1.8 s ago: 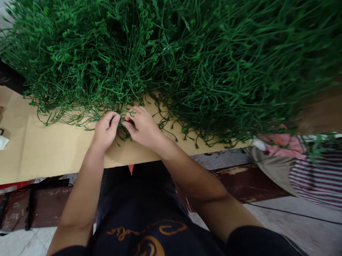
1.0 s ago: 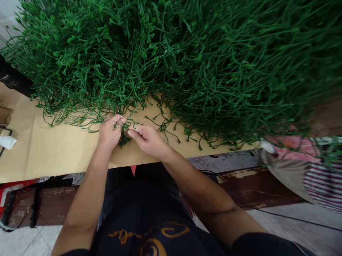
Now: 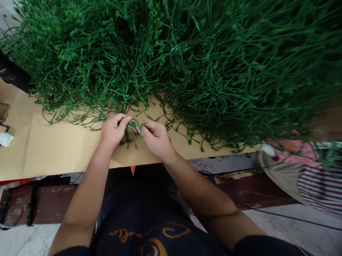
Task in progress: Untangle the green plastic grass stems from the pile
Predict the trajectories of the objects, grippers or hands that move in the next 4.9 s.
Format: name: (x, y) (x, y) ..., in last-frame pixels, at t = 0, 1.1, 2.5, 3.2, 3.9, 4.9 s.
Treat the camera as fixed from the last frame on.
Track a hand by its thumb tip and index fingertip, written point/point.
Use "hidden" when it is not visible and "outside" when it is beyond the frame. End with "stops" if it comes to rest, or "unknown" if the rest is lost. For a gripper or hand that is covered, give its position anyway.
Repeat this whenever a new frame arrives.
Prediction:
small tangled bunch of green plastic grass stems: (132, 129) (126, 123) (115, 119) (125, 120) (146, 127) (136, 144)
left hand: (129, 117)/(128, 124) (122, 112)/(122, 121) (110, 107)/(109, 116) (118, 114)/(118, 116) (109, 134)/(112, 126) (83, 137)/(82, 130)
right hand: (135, 125)/(145, 136) (128, 118)/(127, 119) (129, 164)/(148, 176) (185, 92)/(189, 75) (153, 121)/(164, 132) (149, 143)/(148, 145)

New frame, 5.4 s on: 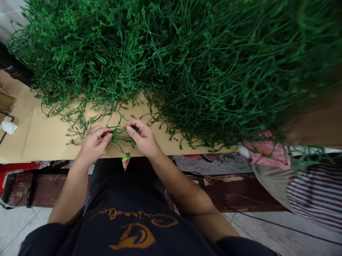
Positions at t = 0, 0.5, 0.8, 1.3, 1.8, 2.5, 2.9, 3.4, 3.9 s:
small tangled bunch of green plastic grass stems: (119, 136) (115, 128) (112, 128) (116, 123) (117, 121) (114, 119) stops
green plastic grass stem: hidden hidden hidden hidden (123, 126) (122, 142) hidden hidden hidden
left hand: (111, 135)/(113, 133) (109, 127)/(110, 128) (106, 122)/(104, 126) (116, 118)/(109, 127) (119, 111)/(111, 121) (112, 108)/(105, 119) stops
right hand: (125, 127)/(125, 130) (117, 134)/(121, 124) (122, 129)/(123, 130) (131, 120)/(133, 115) (122, 128)/(127, 137) (121, 147)/(131, 154) (178, 96)/(180, 111) (132, 117)/(128, 107) (141, 115)/(142, 111)

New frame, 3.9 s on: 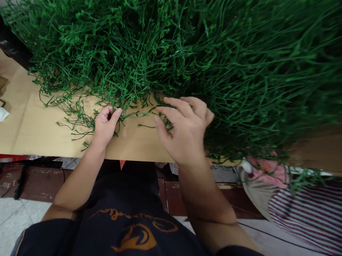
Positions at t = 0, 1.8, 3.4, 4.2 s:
left hand: (123, 108)/(111, 119) (121, 105)/(111, 119) (121, 104)/(113, 117) (116, 103)/(111, 115)
right hand: (154, 118)/(155, 113) (178, 114)/(175, 99) (200, 112)/(193, 99) (123, 130)/(124, 133)

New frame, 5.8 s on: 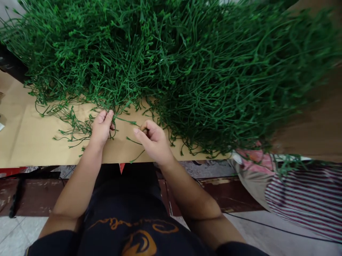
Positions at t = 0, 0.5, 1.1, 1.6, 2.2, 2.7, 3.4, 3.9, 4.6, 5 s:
small tangled bunch of green plastic grass stems: (114, 121) (116, 119) (132, 129) (132, 129) (132, 129) (132, 129) (132, 129) (132, 129) (137, 124) (133, 125)
green plastic grass stem: (140, 142) (144, 128) (159, 126) (157, 126) (151, 135) (171, 149) (271, 120) hidden hidden hidden
left hand: (112, 112)/(111, 119) (111, 109)/(107, 105) (150, 137)/(147, 138) (147, 136)/(146, 136) (143, 136)/(144, 140) (165, 157)/(163, 168) (169, 184)/(172, 198) (209, 129)/(218, 118) (130, 128)/(128, 129) (127, 122)/(127, 126)
right hand: (133, 128)/(143, 134) (146, 108)/(145, 117) unknown

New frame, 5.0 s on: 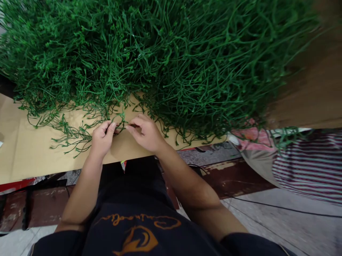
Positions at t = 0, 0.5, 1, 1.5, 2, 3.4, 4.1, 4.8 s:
small tangled bunch of green plastic grass stems: (120, 124) (123, 125) (121, 125) (123, 130) (119, 130) (123, 138) (121, 136) (120, 137)
green plastic grass stem: hidden hidden hidden hidden hidden hidden (130, 124) (123, 129)
left hand: (115, 123)/(118, 126) (121, 130)/(120, 132) (117, 126)/(116, 132) (116, 128)/(122, 124) (115, 128)/(121, 124) (117, 134)/(121, 137) (117, 127)/(116, 136) (116, 128)/(116, 135)
right hand: (126, 126)/(128, 129) (140, 109)/(137, 120) (123, 132)/(125, 132) (136, 115)/(136, 116) (117, 132)/(123, 135) (131, 127)/(134, 140) (131, 126)/(141, 127) (121, 129)/(133, 138)

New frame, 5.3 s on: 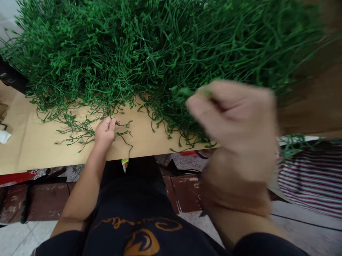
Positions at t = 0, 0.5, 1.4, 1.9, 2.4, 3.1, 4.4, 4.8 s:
small tangled bunch of green plastic grass stems: (125, 134) (125, 134) (115, 129) (114, 130) (104, 129) (104, 130) (102, 129) (107, 127)

